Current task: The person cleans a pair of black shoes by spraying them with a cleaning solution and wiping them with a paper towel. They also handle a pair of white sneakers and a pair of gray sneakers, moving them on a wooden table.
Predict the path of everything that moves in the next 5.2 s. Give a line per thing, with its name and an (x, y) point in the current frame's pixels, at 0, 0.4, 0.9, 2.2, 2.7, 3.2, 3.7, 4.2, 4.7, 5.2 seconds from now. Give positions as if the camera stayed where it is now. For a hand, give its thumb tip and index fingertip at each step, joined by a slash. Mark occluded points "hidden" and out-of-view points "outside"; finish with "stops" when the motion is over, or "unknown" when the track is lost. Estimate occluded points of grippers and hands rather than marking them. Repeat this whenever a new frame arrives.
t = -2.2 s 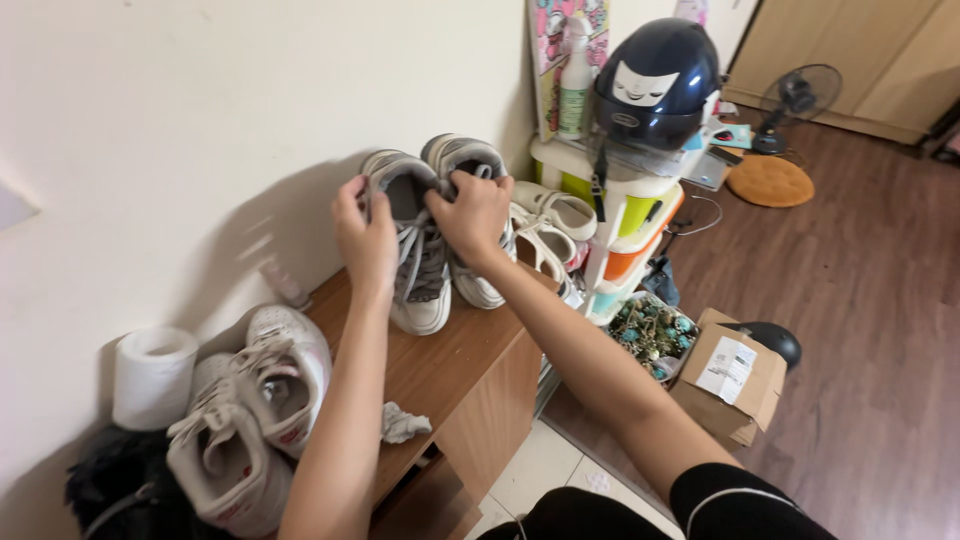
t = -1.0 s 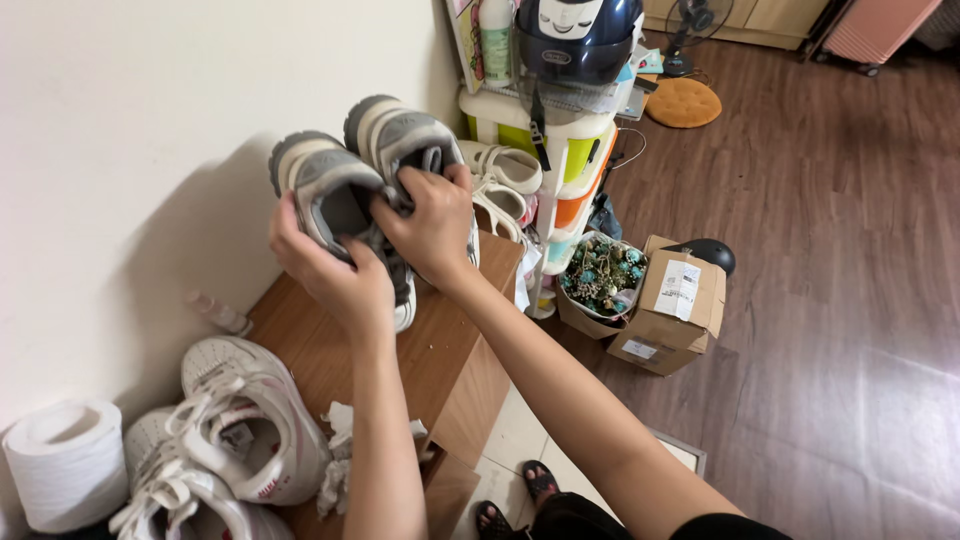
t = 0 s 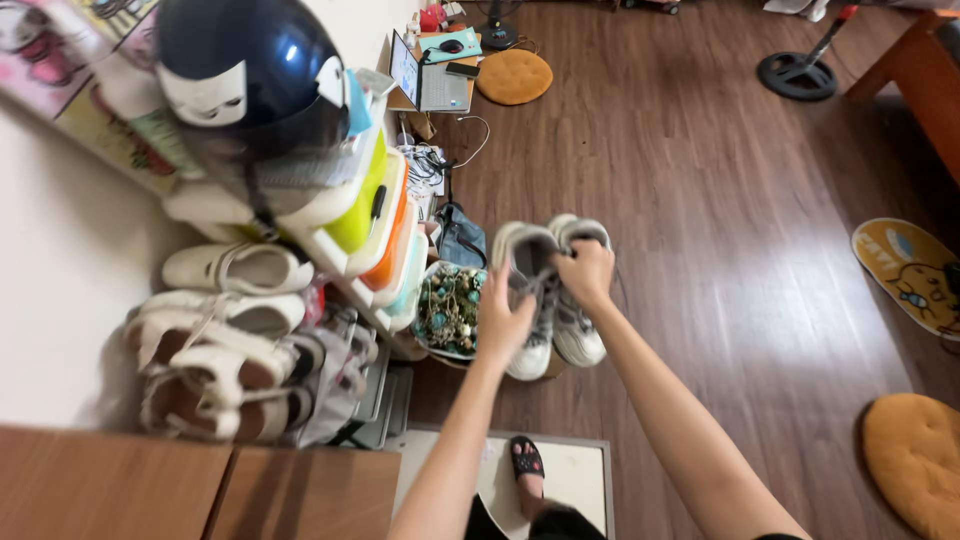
pair of gray sneakers: (549, 294) (527, 337) (501, 345) hidden hidden hidden hidden hidden hidden hidden
crumpled paper towel: (380, 407) (380, 407) (380, 407) (380, 407) (201, 440) (218, 485) (220, 490) outside stops
left hand: (532, 298)/(506, 256) (530, 403)/(505, 377) (519, 449)/(500, 426) (125, 438)/(127, 416) (180, 492)/(153, 485) (224, 525)/(191, 506) outside outside outside outside
right hand: (553, 256)/(567, 257) (525, 297)/(530, 293) (485, 306)/(500, 301) (171, 369)/(167, 372) (194, 468)/(178, 408) (213, 502)/(194, 483) (219, 494)/(203, 477) outside outside outside

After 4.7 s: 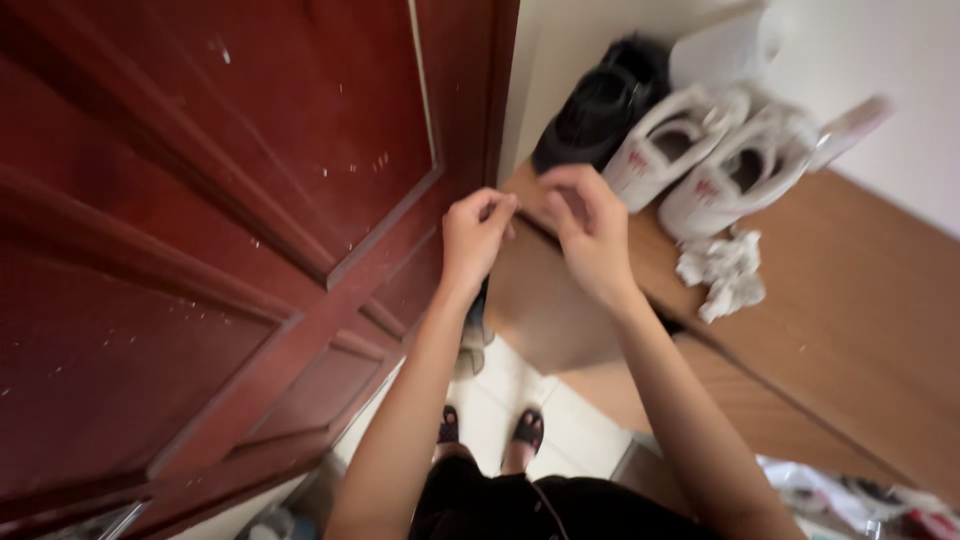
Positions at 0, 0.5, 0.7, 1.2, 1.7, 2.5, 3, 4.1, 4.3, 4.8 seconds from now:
black strap shoe: (475, 312) (475, 312) (475, 312) (525, 276) (509, 376) (629, 253) (613, 197) outside outside outside
black strap shoe: (600, 110) (600, 110) (600, 110) (600, 110) (600, 110) (664, 228) (677, 219) outside outside outside
left hand: (511, 198)/(515, 209) (520, 234)/(522, 232) (519, 247)/(518, 242) (488, 298)/(476, 284) (512, 343)/(511, 353) (621, 214)/(615, 198) (604, 169)/(614, 156) (932, 343)/(943, 335) (896, 337)/(896, 334) (953, 247)/(954, 233)
right hand: (550, 196)/(545, 183) (546, 235)/(537, 225) (552, 254)/(545, 237) (584, 297)/(557, 286) (581, 330)/(559, 324) (679, 201)/(684, 195) (711, 179)/(709, 181) outside (948, 367)/outside outside

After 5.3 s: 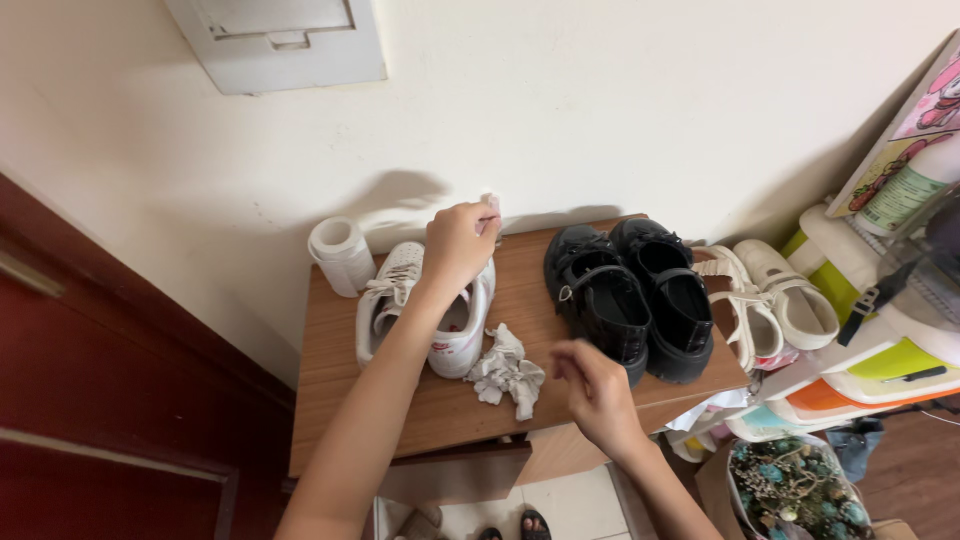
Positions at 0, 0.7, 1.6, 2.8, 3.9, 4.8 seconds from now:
crumpled paper towel: (507, 372) (507, 372) (507, 372) (507, 372) (507, 372) (453, 436)
left hand: (496, 222)/(496, 216) (501, 213)/(485, 214) (610, 286)/(606, 259) (587, 233)/(566, 255) (421, 225)/(424, 242) (299, 352)/(300, 366)
right hand: (562, 371)/(554, 361) (552, 375)/(551, 371) (667, 294)/(670, 291) (585, 261)/(586, 261) (587, 248)/(587, 243) (473, 439)/(468, 414)

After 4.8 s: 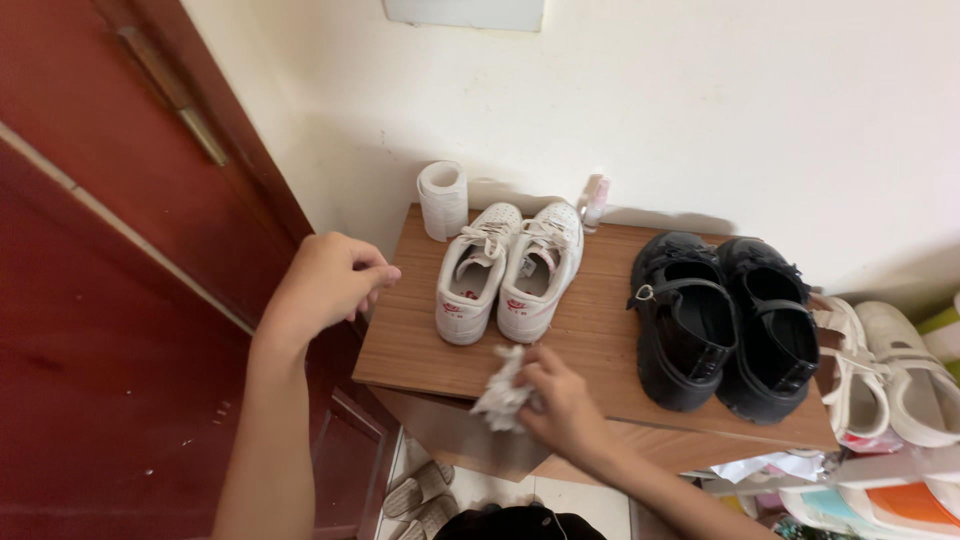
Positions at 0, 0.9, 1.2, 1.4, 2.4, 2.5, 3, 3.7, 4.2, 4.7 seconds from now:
crumpled paper towel: (506, 390) (410, 324) (410, 325) (408, 323) (446, 322) stops
small pink spray bottle: (594, 202) (594, 202) (594, 202) (594, 202) (622, 231) (641, 243) (621, 244) (659, 230) (772, 213) (740, 257)
left hand: (393, 270)/(389, 284) (414, 322)/(407, 289) (409, 297)/(403, 284) (407, 293)/(408, 272) (628, 207)/(616, 206) (646, 218)/(633, 219) (410, 126)/(444, 93) (555, 158)/(580, 160) (654, 175)/(680, 208) (559, 261)/(587, 273)
right hand: (515, 405)/(517, 381) (441, 400)/(454, 384) (451, 396)/(451, 365) (438, 370)/(426, 338) (723, 303)/(732, 289) (703, 299)/(720, 276) (610, 277)/(625, 266) (648, 240)/(649, 220) (792, 194)/(734, 191) (694, 270)/(684, 243)

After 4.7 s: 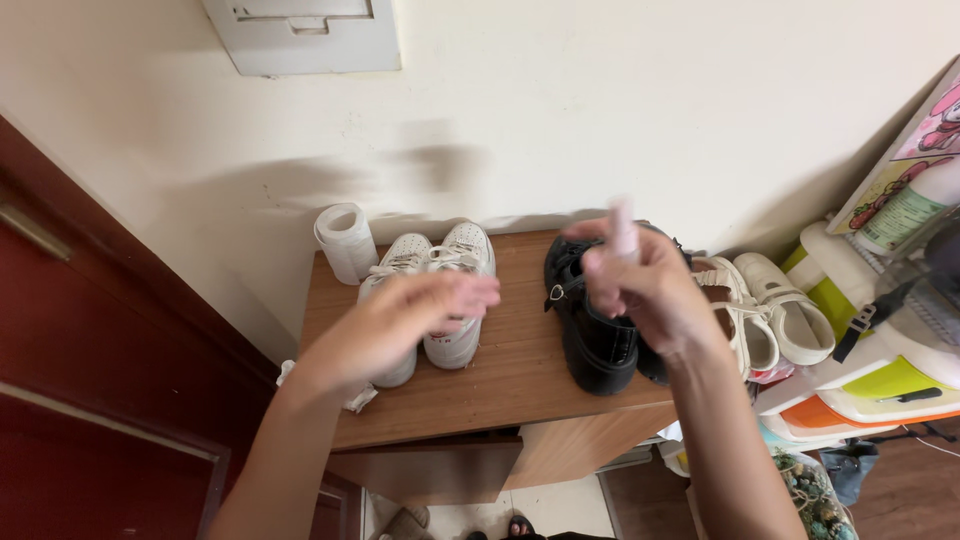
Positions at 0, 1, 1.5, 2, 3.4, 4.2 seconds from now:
small pink spray bottle: (622, 240) (696, 377) (676, 429) (593, 436) (576, 281) (677, 251)
left hand: (460, 282)/(494, 285) (571, 374)/(598, 310) (528, 521)/(541, 524) (506, 319)/(536, 329) (592, 319)/(604, 254) (704, 280)/(715, 254)
right hand: (584, 262)/(573, 237) (674, 386)/(658, 400) (667, 447)/(651, 439) (560, 447)/(566, 446) (604, 262)/(586, 234) (815, 410)/(815, 421)

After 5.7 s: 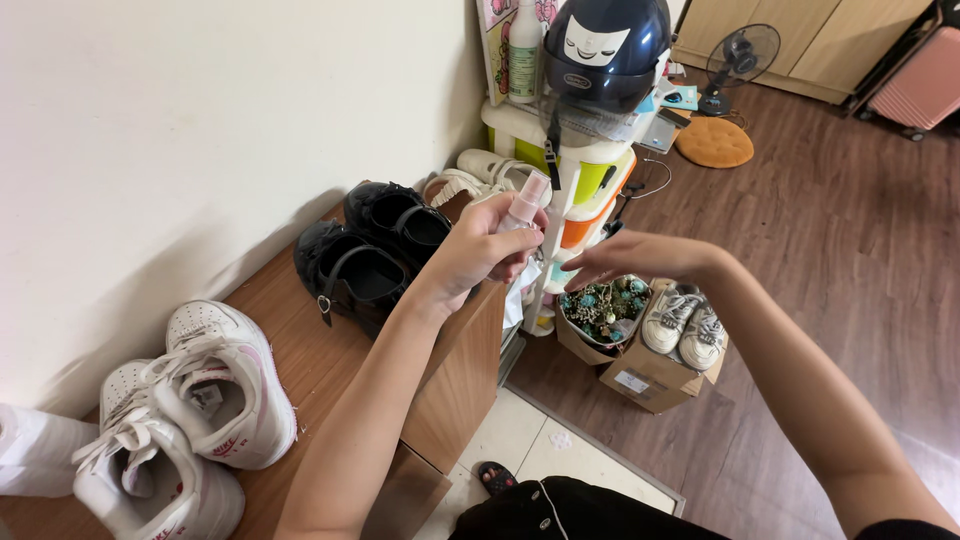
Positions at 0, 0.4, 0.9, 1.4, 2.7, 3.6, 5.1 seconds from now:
small pink spray bottle: (522, 207) (517, 211) (566, 258) (558, 297) (575, 278) (362, 270) (393, 331)
left hand: (540, 234)/(541, 227) (553, 246)/(537, 219) (576, 286)/(567, 271) (577, 311)/(572, 310) (592, 295)/(578, 297) (371, 274)/(380, 275) (384, 332)/(404, 334)
right hand: (589, 257)/(563, 265) (595, 197)/(556, 250) (636, 284)/(650, 286) (585, 338)/(575, 312) (616, 250)/(600, 264) (372, 225)/(368, 240) (407, 304)/(392, 310)

